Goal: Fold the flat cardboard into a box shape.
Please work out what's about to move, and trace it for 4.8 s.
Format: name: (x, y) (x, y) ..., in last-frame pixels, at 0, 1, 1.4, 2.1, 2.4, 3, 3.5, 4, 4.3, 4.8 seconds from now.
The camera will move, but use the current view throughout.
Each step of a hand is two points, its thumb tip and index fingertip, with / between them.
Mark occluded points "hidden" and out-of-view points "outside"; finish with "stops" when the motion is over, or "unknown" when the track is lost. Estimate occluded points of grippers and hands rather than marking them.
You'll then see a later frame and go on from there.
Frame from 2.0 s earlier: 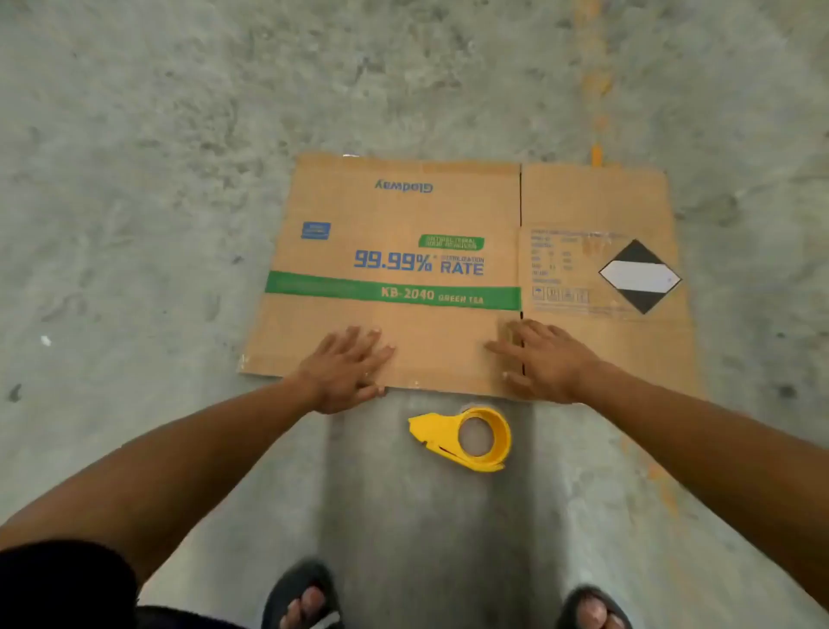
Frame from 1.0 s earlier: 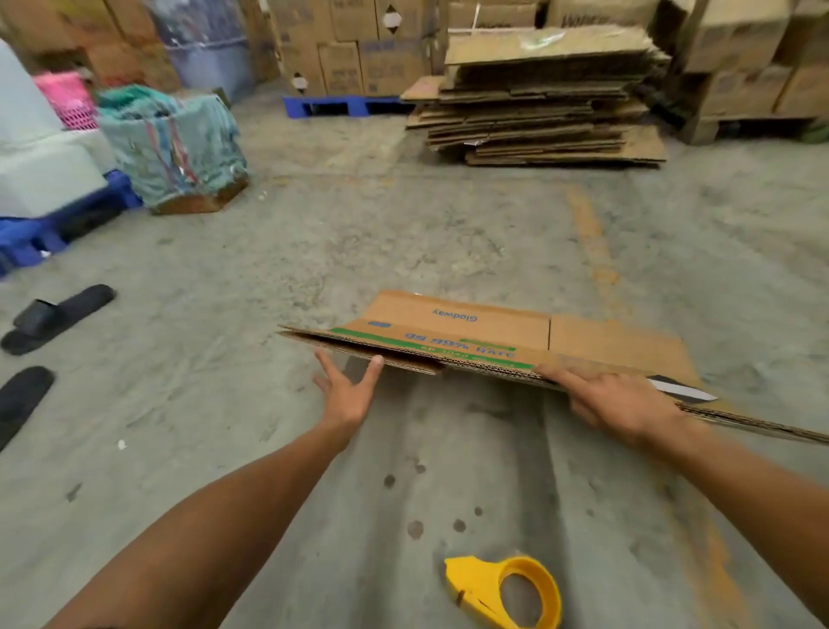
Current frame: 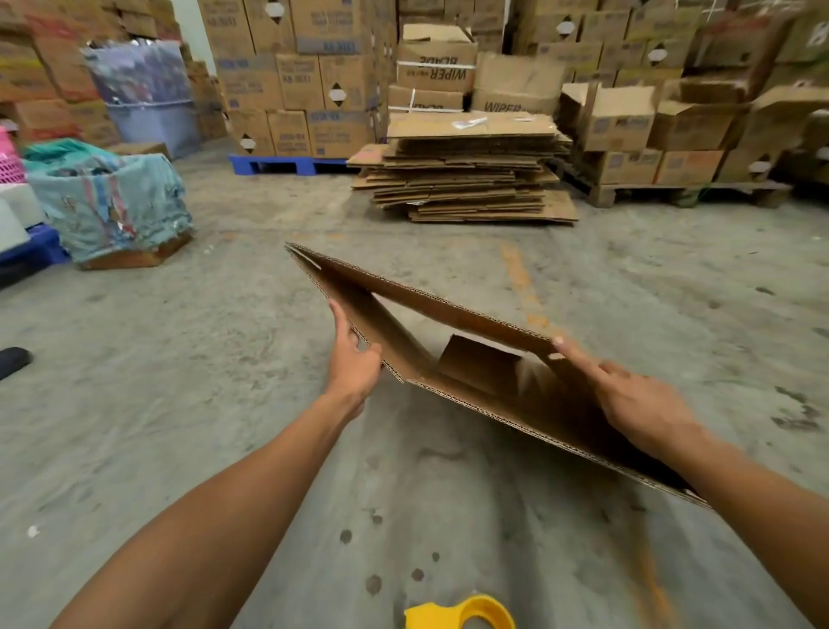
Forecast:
brown cardboard box with green stripe: (486, 376) (497, 377) (477, 385) (480, 401) (467, 410) (479, 407) (475, 414) (476, 422) (478, 409) (478, 408)
left hand: (375, 349)/(330, 294) (325, 274)/(325, 257) (355, 312)/(316, 241) (385, 373)/(397, 330) (391, 416)/(399, 383) (407, 405)/(410, 368) (405, 409)/(409, 372) (423, 419)/(415, 386) (434, 426)/(456, 421) (411, 353)/(409, 330)
right hand: (607, 384)/(564, 337) (635, 267)/(622, 226) (590, 268)/(584, 231) (550, 352)/(545, 329) (545, 370)/(556, 341) (526, 301)/(528, 301) (507, 255)/(526, 240) (493, 352)/(508, 340) (500, 316)/(526, 348) (512, 359)/(512, 346)

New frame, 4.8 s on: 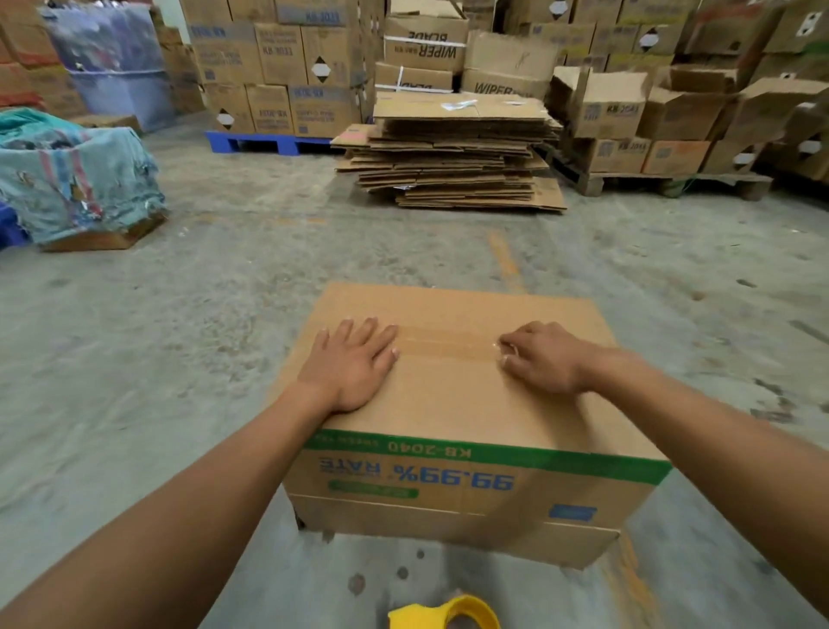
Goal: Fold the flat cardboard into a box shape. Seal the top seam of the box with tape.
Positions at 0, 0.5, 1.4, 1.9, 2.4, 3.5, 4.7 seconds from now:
yellow tape dispenser: (444, 615) (444, 615) (444, 615) (444, 615) outside (435, 613) (494, 338)
left hand: (397, 350)/(395, 325) (388, 355)/(372, 323) (349, 357)/(336, 329) (349, 351)/(337, 325) (348, 354)/(337, 330) (373, 359)/(370, 333) (410, 307)/(431, 348)
right hand: (502, 358)/(502, 343) (508, 353)/(505, 325) (576, 353)/(588, 332) (463, 383)/(453, 362) outside/(410, 607) (410, 608)/(384, 570) (497, 295)/(467, 283)

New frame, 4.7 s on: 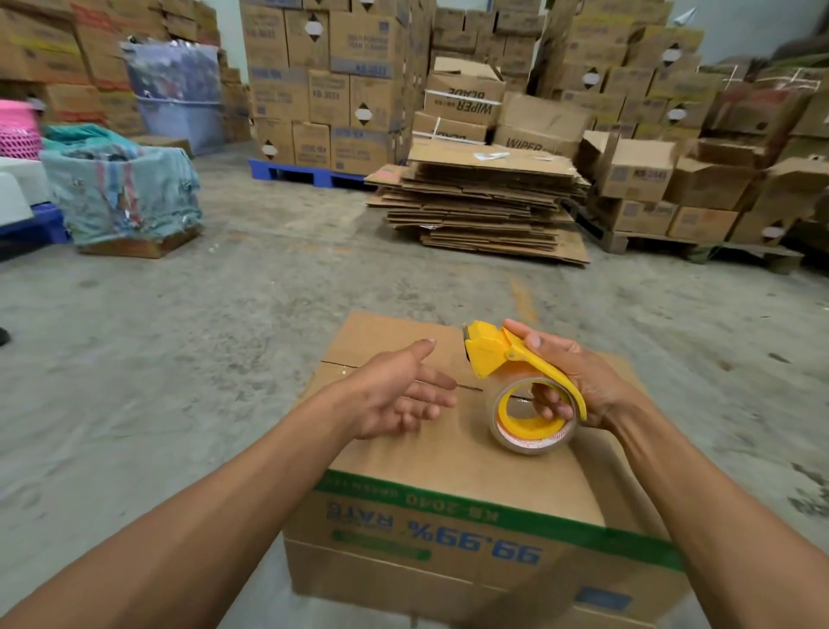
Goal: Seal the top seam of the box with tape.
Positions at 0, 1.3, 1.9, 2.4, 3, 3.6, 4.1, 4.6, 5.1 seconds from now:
yellow tape dispenser: (523, 386) (501, 403) (475, 340) (446, 355) (445, 354) (440, 361) stops
left hand: (434, 344)/(452, 389) (345, 351)/(350, 350) (320, 319)/(325, 319) (311, 345)/(315, 346) (312, 351)/(317, 352) (319, 372)/(323, 371) (291, 356)/(278, 349) (346, 384)/(335, 346) (365, 387)/(350, 350)
right hand: (532, 341)/(497, 325) (500, 391)/(457, 350) (451, 316)/(422, 298) (419, 341)/(398, 326) (418, 338)/(401, 329) (412, 344)/(393, 336) (409, 345)/(392, 336) stops

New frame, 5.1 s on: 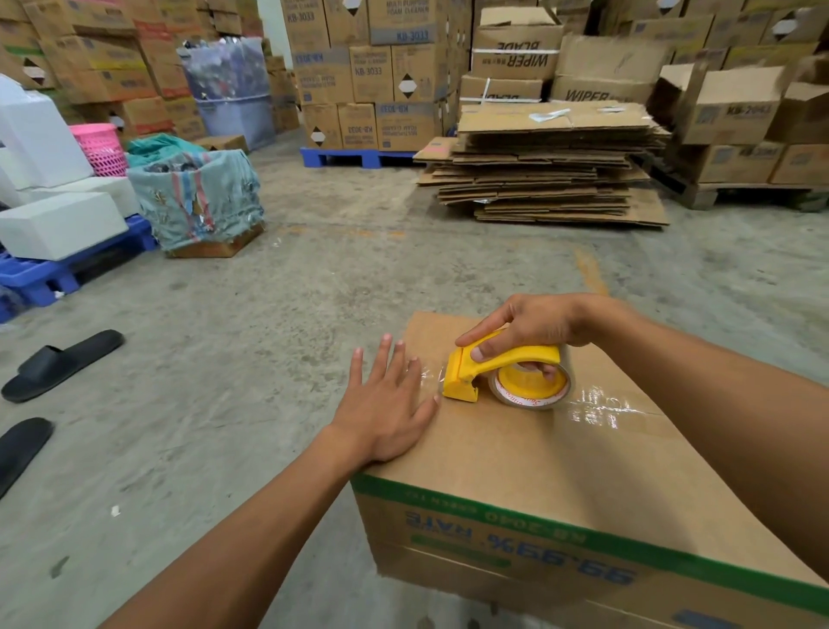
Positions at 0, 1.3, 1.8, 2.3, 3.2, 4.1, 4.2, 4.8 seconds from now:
yellow tape dispenser: (510, 368) (599, 378) (604, 380) (704, 397) outside outside outside outside
left hand: (436, 392)/(417, 353) (517, 418)/(495, 366) (531, 422)/(507, 366) (556, 424)/(533, 370) (652, 445)/(607, 378) (770, 464)/(712, 386) (824, 490)/(757, 399) outside/(797, 408)
right hand: (475, 357)/(456, 345) (563, 366)/(539, 351) (582, 380)/(543, 355) (674, 396)/(627, 372) (813, 413)/(740, 384) outside outside outside

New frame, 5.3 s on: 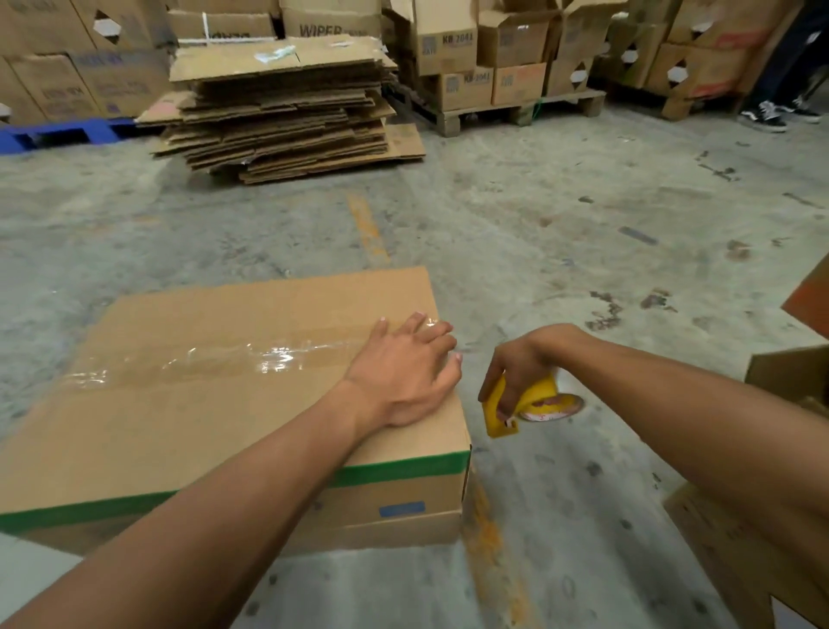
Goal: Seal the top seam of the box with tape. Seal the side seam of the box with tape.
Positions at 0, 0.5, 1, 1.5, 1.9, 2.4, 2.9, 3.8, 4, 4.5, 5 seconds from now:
yellow tape dispenser: (528, 402) (526, 344) (456, 305) (388, 333) (404, 335) (383, 355) (444, 350) (424, 344) (423, 353) (424, 365) (422, 363)
left hand: (462, 351)/(457, 340) (464, 347)/(444, 362) (356, 298)/(370, 316) (290, 297)/(322, 350) (321, 318)/(334, 330) (314, 345)/(315, 348) (261, 266)/(270, 277) (427, 256)/(426, 263) (428, 260)/(428, 269) (423, 264)/(439, 246) (415, 234)/(428, 260)
right hand: (497, 414)/(480, 396) (483, 326)/(478, 313) (444, 248)/(421, 236) (383, 271)/(351, 252) (394, 272)/(362, 254) (364, 306)/(341, 285) (424, 308)/(394, 288) (404, 287)/(420, 266) (403, 297)/(422, 277) (406, 311)/(426, 287) (404, 307)/(424, 285)

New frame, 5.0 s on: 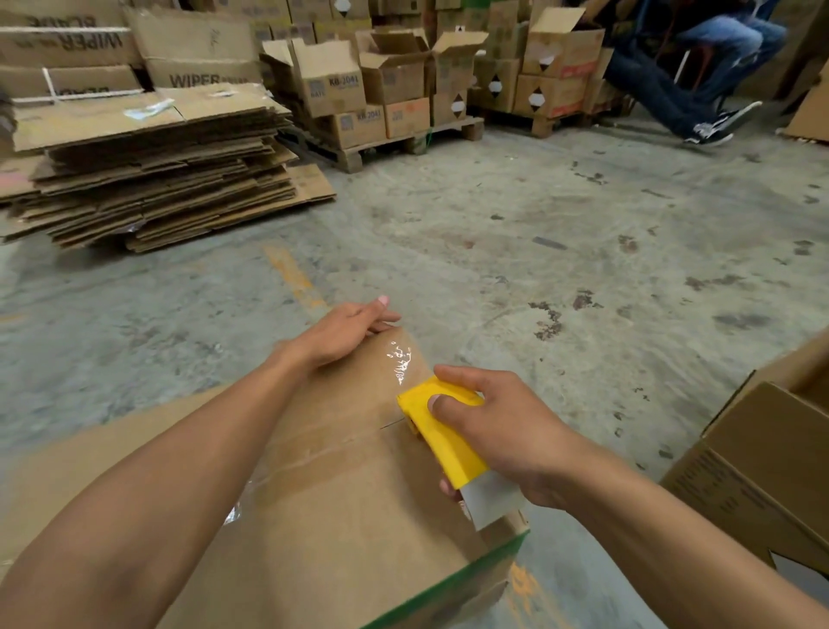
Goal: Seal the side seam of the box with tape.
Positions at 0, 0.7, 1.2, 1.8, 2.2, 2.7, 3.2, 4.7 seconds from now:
yellow tape dispenser: (457, 449) (460, 446) (510, 518) (527, 554) (549, 600) outside outside outside
left hand: (389, 298)/(403, 320) (399, 369)/(426, 350) (402, 368)/(419, 343) (425, 426)/(453, 401) (451, 460)/(478, 426) (448, 482)/(492, 451) (458, 484)/(497, 452) outside/(109, 540)
right hand: (426, 394)/(429, 359) (437, 394)/(435, 378) (489, 471)/(483, 429) (503, 503)/(492, 456) (531, 548)/(522, 487) (559, 594)/(540, 528) outside outside

